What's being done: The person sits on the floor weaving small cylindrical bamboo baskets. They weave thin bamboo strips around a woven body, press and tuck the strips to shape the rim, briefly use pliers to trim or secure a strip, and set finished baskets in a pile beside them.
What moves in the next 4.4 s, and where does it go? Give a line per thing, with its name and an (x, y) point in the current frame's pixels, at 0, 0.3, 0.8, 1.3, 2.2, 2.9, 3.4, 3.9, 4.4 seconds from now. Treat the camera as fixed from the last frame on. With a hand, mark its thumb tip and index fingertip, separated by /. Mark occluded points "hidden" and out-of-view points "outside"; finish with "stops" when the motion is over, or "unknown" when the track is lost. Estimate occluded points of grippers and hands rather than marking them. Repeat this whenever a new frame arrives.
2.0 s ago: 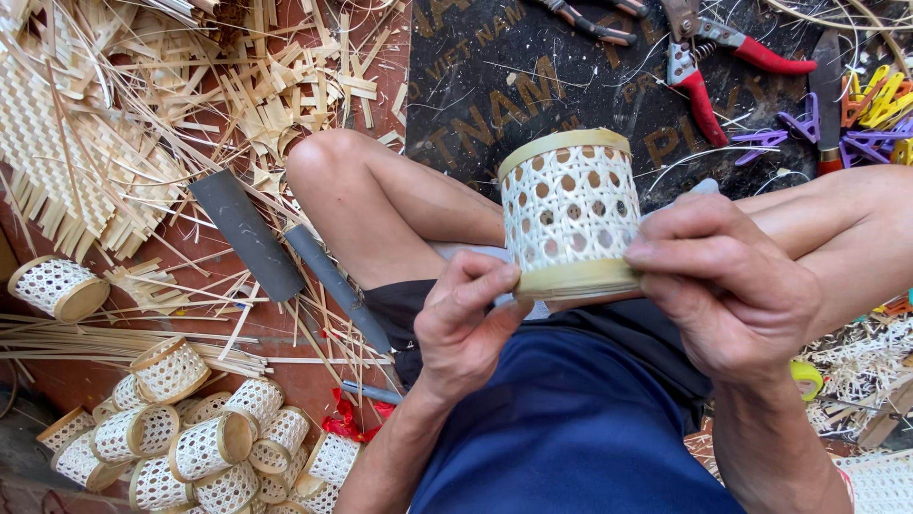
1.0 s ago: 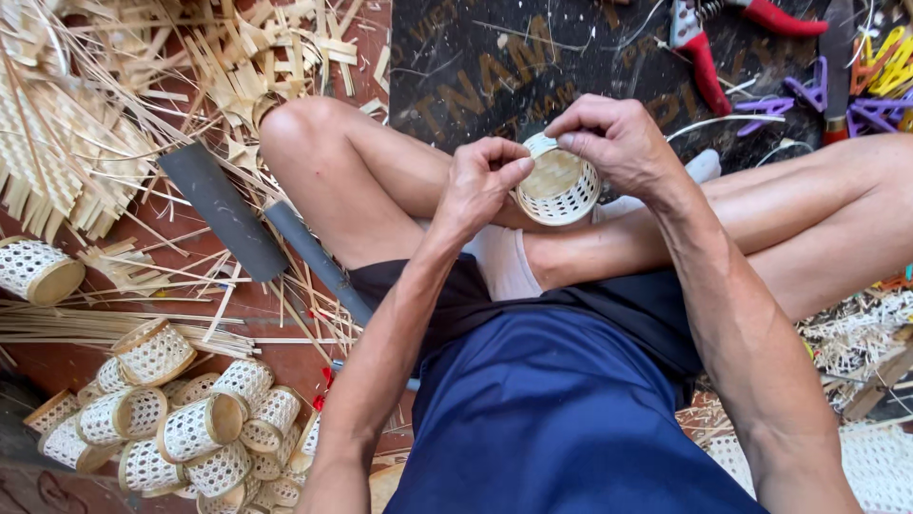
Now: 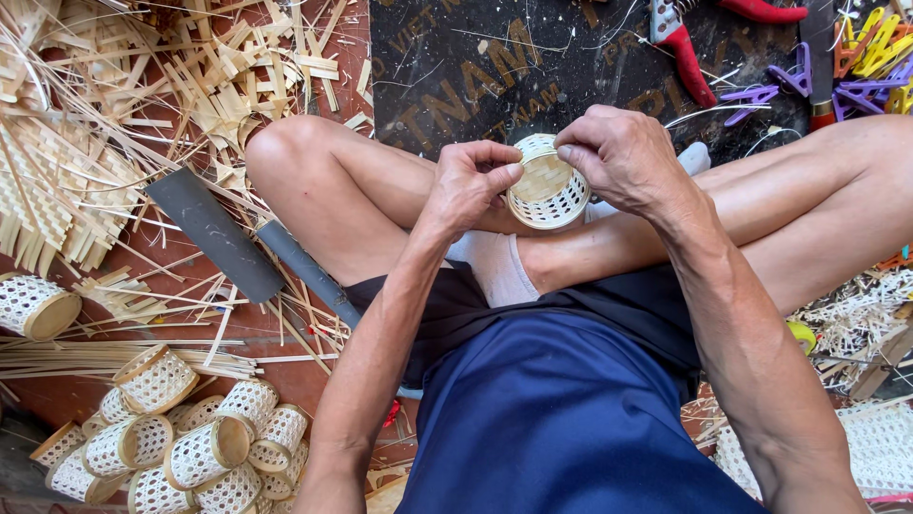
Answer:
left hand: (521, 168)/(524, 157) (528, 172)/(530, 161) (532, 176)/(531, 166) (536, 164)/(531, 157) (525, 155)/(522, 148) (535, 155)/(533, 146) (532, 148)/(531, 141) (537, 148)/(533, 141) (544, 147)/(544, 135)
right hand: (564, 152)/(563, 143) (573, 165)/(566, 141) (570, 162)/(573, 156) (562, 157)/(569, 151) (584, 123)/(582, 123) (569, 143)/(571, 131) (556, 142)/(570, 136) (564, 145)/(578, 141) (575, 169)/(581, 155)

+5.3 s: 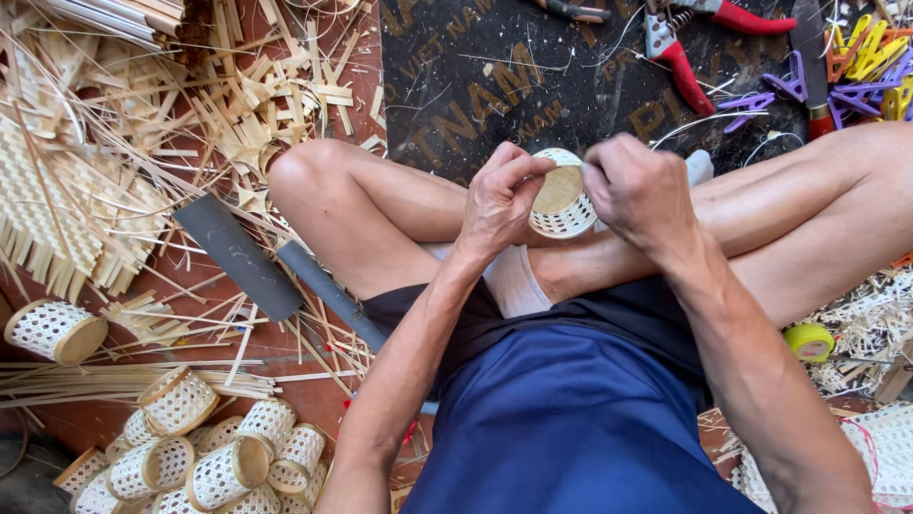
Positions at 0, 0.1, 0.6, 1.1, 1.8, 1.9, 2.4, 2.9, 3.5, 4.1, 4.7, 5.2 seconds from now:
small woven bamboo basket: (561, 194) (560, 203) (563, 194) (564, 199) (557, 201) (557, 195) (551, 178) (545, 176) (533, 262) (542, 331) (551, 370) (552, 367)
left hand: (540, 178)/(546, 166) (539, 174)/(545, 166) (542, 174)/(541, 162) (542, 175)/(538, 168) (541, 169)/(533, 167) (537, 168)/(531, 168) (515, 169)/(515, 153) (510, 186)/(507, 167) (504, 294)/(538, 204) (513, 301)/(506, 275) (509, 341)/(515, 331) (531, 336)/(521, 326)
right hand: (582, 165)/(589, 165) (559, 157)/(566, 157) (576, 153)/(573, 141) (558, 170)/(561, 161) (554, 166)/(555, 156) (559, 160)/(560, 149) (597, 153)/(588, 148) (571, 146)/(560, 138) (548, 208)/(547, 156) (548, 299)/(570, 275) (562, 339)/(557, 325) (565, 333)/(577, 320)

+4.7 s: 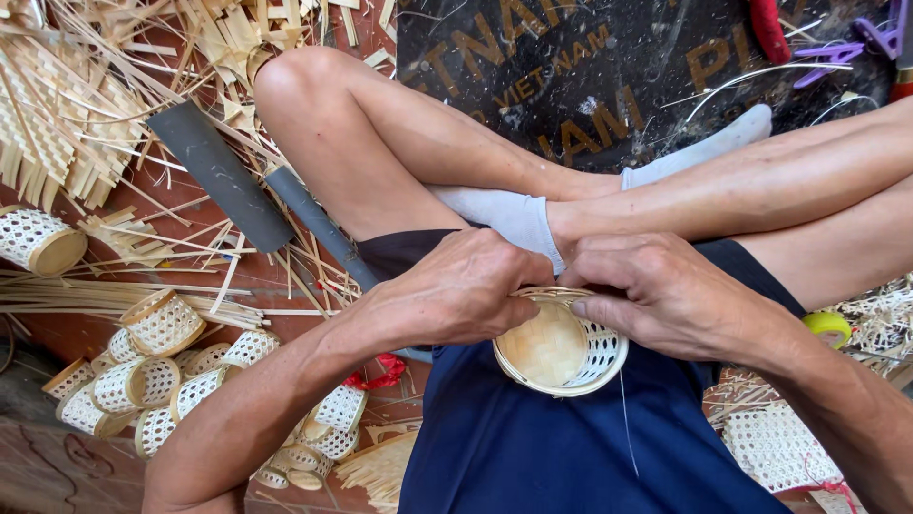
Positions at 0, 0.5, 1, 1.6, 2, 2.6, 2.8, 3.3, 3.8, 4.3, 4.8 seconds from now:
small woven bamboo basket: (561, 341) (563, 339) (555, 326) (566, 324) (576, 322) (577, 341) (581, 339) (574, 329) (568, 231) (574, 244) (560, 79)
thin bamboo strip: hidden hidden hidden hidden hidden (594, 283) (593, 276) (549, 269) (562, 158) (584, 168) (801, 129)
left hand: (518, 306)/(526, 295) (543, 302)/(533, 290) (540, 289)/(553, 273) (552, 274)/(558, 265) (571, 273)/(573, 257) (566, 283)/(574, 271) (542, 272)/(572, 253) (479, 284)/(493, 238) (521, 204)/(536, 187) (538, 239)/(543, 200) (514, 80)/(510, 42)
right hand: (577, 310)/(574, 293) (582, 303)/(597, 291) (598, 277)/(608, 274) (607, 288)/(609, 267) (606, 280)/(604, 258) (623, 295)/(624, 277) (632, 297)/(638, 285) (622, 298)/(627, 283) (605, 227)/(614, 210) (613, 234)/(614, 211) (777, 142)/(784, 141)

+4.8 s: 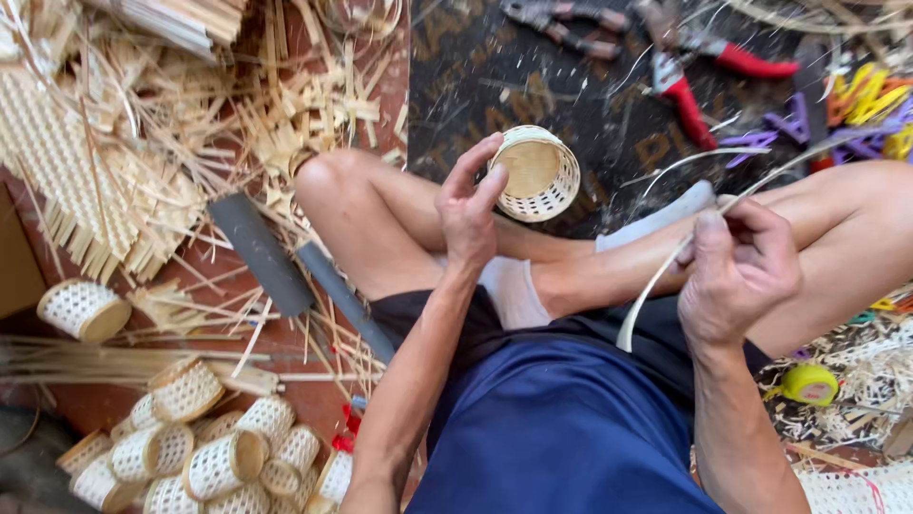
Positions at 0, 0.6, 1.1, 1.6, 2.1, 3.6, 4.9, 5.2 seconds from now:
small woven bamboo basket: (534, 173) (534, 175) (534, 175) (534, 175) (534, 175) (534, 175) (534, 175) (550, 194)
thin bamboo strip: (728, 204) (582, 198) (569, 91) (450, 132) (668, 198) (613, 214) (480, 18) (461, 142)
knife with red-orange handle: (815, 111) (815, 111) (807, 78) (850, 72) (668, 335) (687, 302) (651, 84) (632, 126)
left hand: (502, 174)/(497, 147) (546, 245)/(557, 239) (529, 163)/(538, 162) (447, 167)/(459, 160) (561, 245)/(571, 228) (532, 281)/(540, 285) (471, 101)/(458, 84) (546, 162)/(557, 147)
right hand: (711, 214)/(717, 214) (569, 212)/(570, 205) (796, 79)/(814, 70) outside (613, 262)/(603, 204) (648, 207)/(631, 198) (612, 55)/(619, 30) (569, 174)/(584, 168)

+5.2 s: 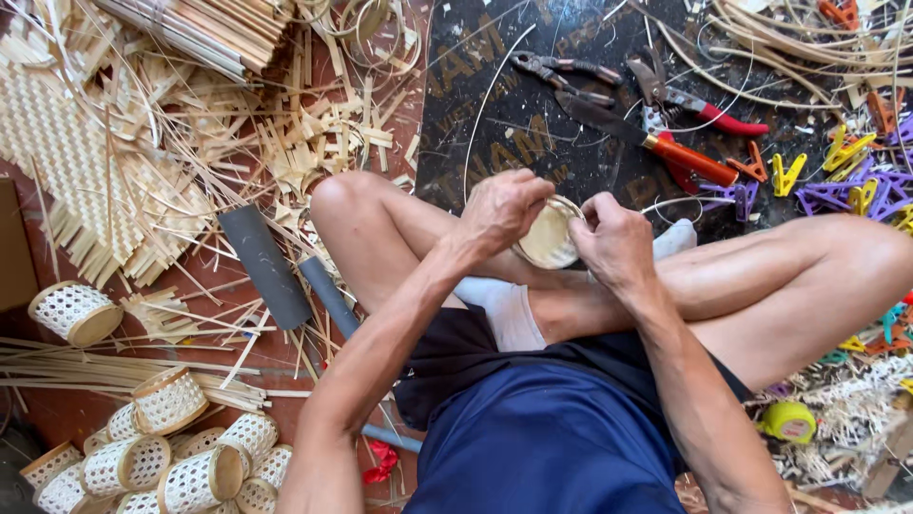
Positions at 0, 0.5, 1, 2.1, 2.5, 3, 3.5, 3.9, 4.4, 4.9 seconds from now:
small woven bamboo basket: (549, 233) (538, 374) (541, 392) (547, 421) (550, 423) (561, 419) (575, 405) (580, 403) (558, 232) (556, 220)
left hand: (546, 203)/(557, 190) (511, 335)/(538, 316) (519, 362)/(552, 348) (533, 434)/(547, 389) (552, 487)/(536, 417) (546, 449)/(557, 404) (560, 452)/(557, 368) (558, 441)/(555, 361) (524, 211)/(533, 192) (501, 214)/(495, 200)
right hand: (566, 216)/(580, 211) (566, 344)/(557, 325) (593, 382)/(564, 344) (618, 442)/(574, 394) (620, 457)/(606, 417) (601, 426)/(605, 419) (597, 400)/(601, 374) (600, 401)/(607, 370) (597, 235)/(587, 226) (617, 217)/(611, 211)

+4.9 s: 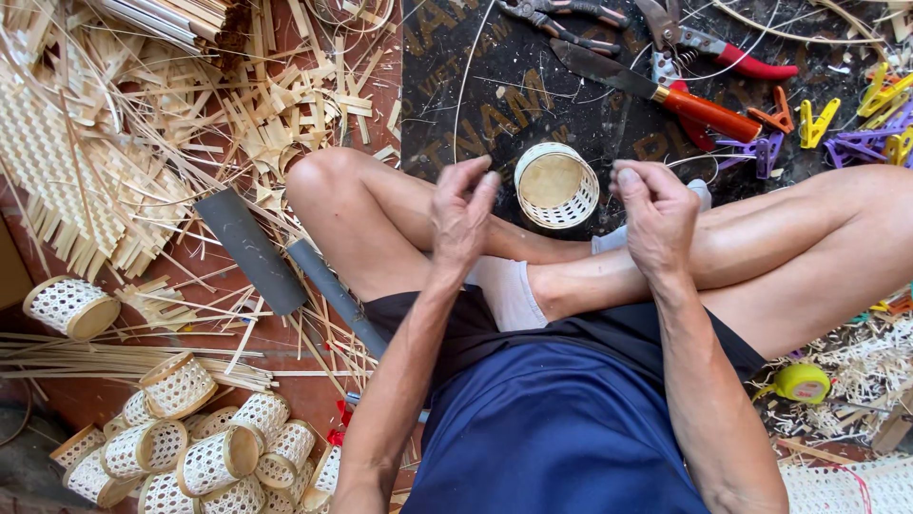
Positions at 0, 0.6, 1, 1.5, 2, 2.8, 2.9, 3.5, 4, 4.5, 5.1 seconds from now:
small woven bamboo basket: (556, 186) (556, 186) (556, 186) (555, 194) (567, 208) (567, 214) (568, 215) (570, 219) (566, 219) (560, 213) (552, 208)
thin bamboo strip: (465, 69) (478, 76) (693, 195) (712, 172) (686, 128) (688, 131) (687, 134) (722, 225) (699, 239) (686, 249) hidden
left hand: (495, 175)/(489, 159) (466, 159)/(466, 143) (541, 224)/(540, 213) (524, 188)/(520, 171) (534, 226)/(536, 189) (541, 203)/(540, 195) (541, 204)/(540, 198) (554, 202)/(549, 195) (551, 197)/(552, 179) (538, 200)/(535, 197) (526, 204)/(523, 202)
right hand: (624, 171)/(616, 164) (615, 179)/(624, 166) (595, 201)/(589, 196) (614, 179)/(602, 171) (571, 177)/(563, 174) (573, 187)/(561, 182) (565, 187)/(566, 182) (567, 193)/(566, 182) (570, 187)/(573, 181) (561, 184)/(562, 177) (550, 183)/(550, 174)

